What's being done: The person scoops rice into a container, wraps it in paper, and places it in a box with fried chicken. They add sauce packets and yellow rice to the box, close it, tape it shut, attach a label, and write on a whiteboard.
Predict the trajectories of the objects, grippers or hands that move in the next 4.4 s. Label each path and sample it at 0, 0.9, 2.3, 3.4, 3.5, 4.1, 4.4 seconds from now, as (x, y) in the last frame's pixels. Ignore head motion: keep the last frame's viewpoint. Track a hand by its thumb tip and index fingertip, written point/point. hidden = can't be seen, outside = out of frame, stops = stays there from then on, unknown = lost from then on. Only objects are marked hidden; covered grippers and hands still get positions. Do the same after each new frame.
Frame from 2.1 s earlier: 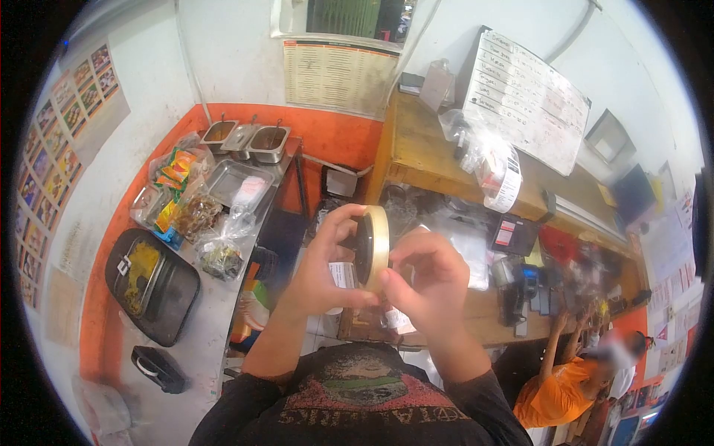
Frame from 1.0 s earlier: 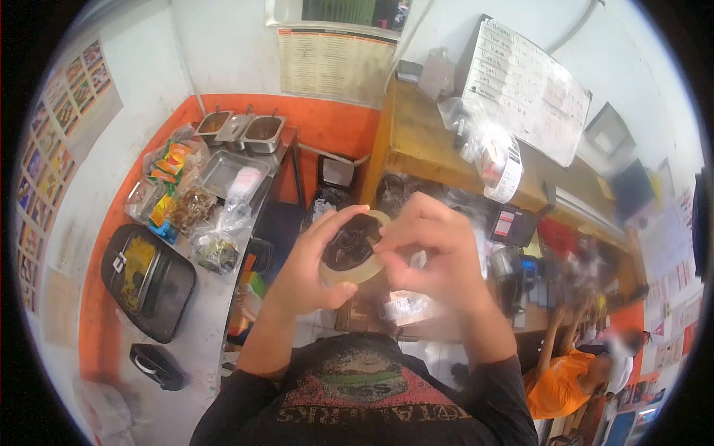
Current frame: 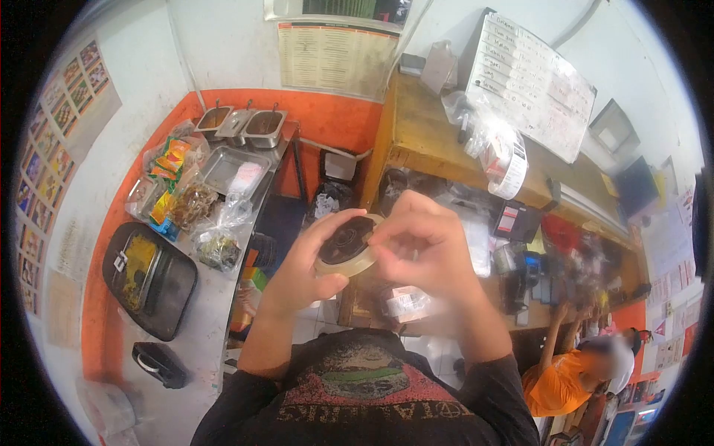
clear tape roll with black core: (348, 245) (347, 257) (356, 254) (518, 273) (529, 278) (533, 289) (526, 287)
left hand: (351, 284)/(361, 214) (348, 285)/(355, 233) (356, 291)/(357, 219) (507, 272)/(525, 273) (520, 276)/(537, 278) (537, 278)/(543, 278) (532, 274)/(534, 277)
right hand: (377, 250)/(382, 243) (381, 253)/(380, 252) (409, 224)/(409, 226) (535, 286)/(532, 287) (542, 291)/(539, 292) (533, 299)/(531, 301) (526, 297)/(524, 299)

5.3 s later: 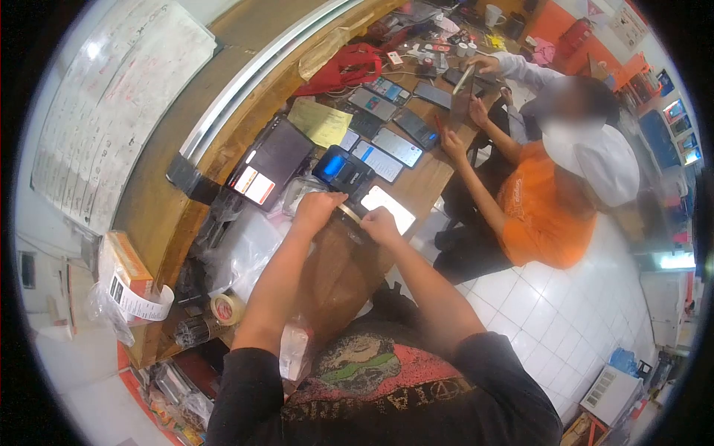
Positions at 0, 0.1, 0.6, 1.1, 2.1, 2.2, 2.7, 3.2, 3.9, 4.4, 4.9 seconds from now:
white printed receipt label: hidden hidden hidden (363, 276) (389, 263) (390, 258) (394, 260) (395, 258) (276, 373) (276, 368) (290, 360)
strip of clear tape: hidden hidden (389, 245) (392, 247) (397, 252) (396, 248) (417, 257) (413, 257) (290, 367) hidden hidden
left hand: (332, 204)/(344, 194) (334, 206)/(344, 191) (349, 245)/(348, 241) (357, 277)/(351, 265) (392, 257)/(392, 250) (390, 252)/(391, 246) (390, 250)/(395, 246) (386, 241)/(391, 243) (266, 372)/(264, 367) (268, 359)/(269, 354) (283, 350)/(285, 343)
right hand: (363, 222)/(366, 226) (364, 223)/(367, 225) (400, 255)/(404, 257) (402, 258)/(405, 259) (398, 247)/(407, 251) (400, 249)/(408, 253) (422, 269)/(429, 275) (420, 267)/(426, 272) (298, 365)/(307, 362) (296, 373)/(304, 372) (308, 363)/(311, 356)

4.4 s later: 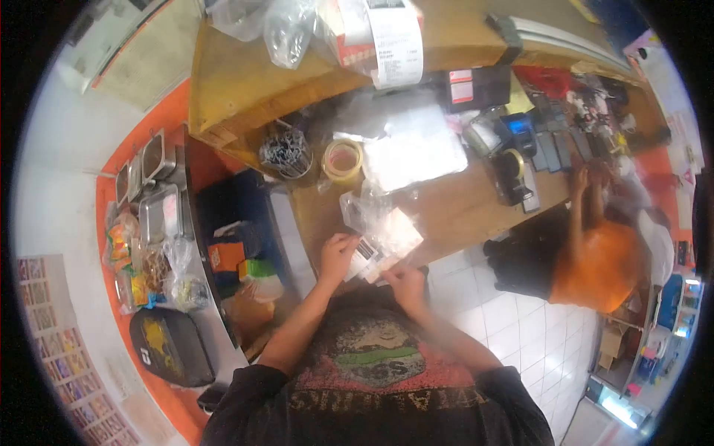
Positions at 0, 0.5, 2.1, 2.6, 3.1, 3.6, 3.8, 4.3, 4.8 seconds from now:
white printed receipt label: (361, 256) (364, 260) (234, 70) stops
meal box in clear plastic bag: (387, 239) (384, 238) (257, 41) stops
small red and white carton: hidden hidden hidden hidden hidden (554, 151) (536, 180) (444, 289) (414, 316)
left hand: (355, 242)/(356, 238) (360, 244)/(364, 239) (285, 72)/(261, 57) unknown
right hand: (384, 273)/(391, 277) (393, 272)/(400, 265) (574, 130)/(574, 128) unknown

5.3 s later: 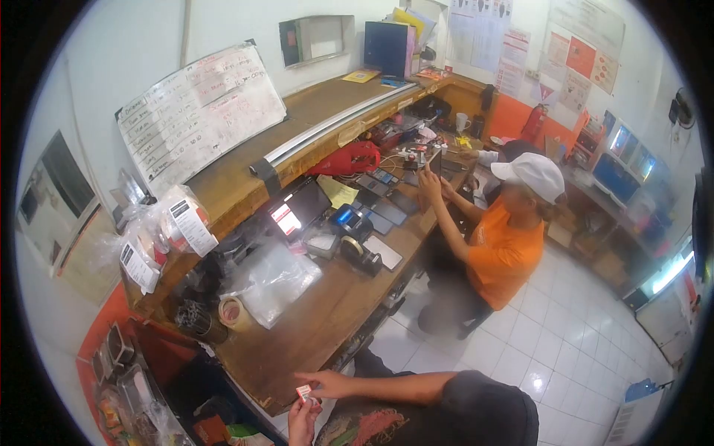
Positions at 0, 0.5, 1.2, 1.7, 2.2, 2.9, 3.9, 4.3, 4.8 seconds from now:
meal box in clear plastic bag: (183, 219) (183, 219) (183, 219) (183, 219) (183, 219) (183, 219) (182, 223) (206, 183) (213, 167)
small red and white carton: (305, 394) (312, 383) (320, 361) (320, 322) (316, 285) (316, 292) stops
white whiteboard marker: hidden hidden hidden hidden hidden hidden hidden (146, 219) (154, 199)
black marker cap: hidden hidden hidden hidden hidden hidden hidden (151, 232) (171, 221)
left hand: (308, 401)/(312, 397) (312, 390)/(315, 384) (317, 365)/(318, 359) (312, 323)/(309, 324) (297, 325)/(290, 326) (296, 386)/(288, 385) (241, 410)/(236, 408) (119, 239)/(104, 246) (160, 215)/(156, 211)
right hand: (311, 397)/(298, 382) (318, 382)/(309, 370) (324, 359)/(315, 348) (319, 313)/(319, 310) (317, 275)/(320, 272) (284, 308)/(281, 299) (160, 205)/(162, 196) (184, 158)/(186, 155) (184, 190)/(182, 185)

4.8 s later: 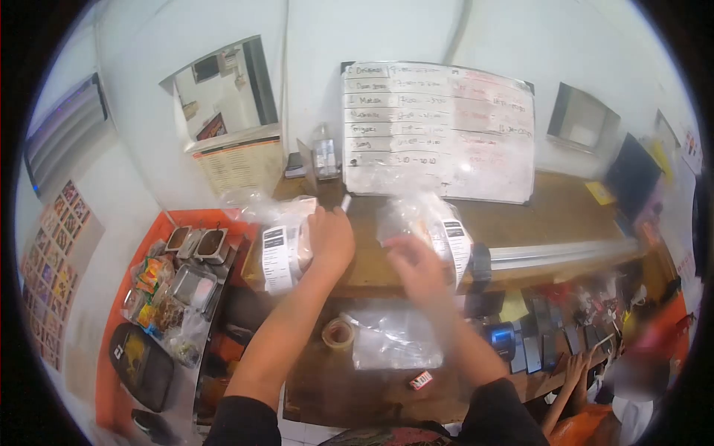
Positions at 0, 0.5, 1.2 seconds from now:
white whiteboard marker: (345, 205) (429, 268) (499, 191)
black marker cap: (351, 265) (389, 283) (386, 339)
left hand: (341, 229)/(339, 218) (398, 288)/(394, 286) (384, 332)/(394, 345)
right hand: (390, 252)/(391, 240) (415, 271)/(412, 274) (490, 188)/(489, 184)

